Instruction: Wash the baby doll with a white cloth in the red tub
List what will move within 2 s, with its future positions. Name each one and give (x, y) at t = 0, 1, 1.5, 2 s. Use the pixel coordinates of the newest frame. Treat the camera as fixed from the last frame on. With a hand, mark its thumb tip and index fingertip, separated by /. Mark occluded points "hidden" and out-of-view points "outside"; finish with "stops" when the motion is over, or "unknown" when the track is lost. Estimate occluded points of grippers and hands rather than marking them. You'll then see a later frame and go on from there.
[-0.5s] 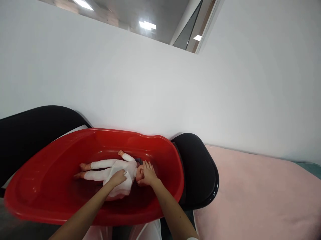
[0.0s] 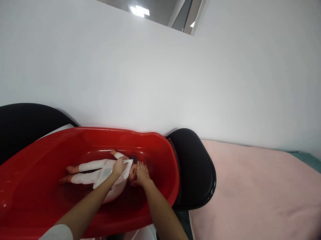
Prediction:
left hand: (126, 162)/(128, 159) (122, 180)/(126, 178) (124, 164)/(131, 160) (127, 170)/(130, 168)

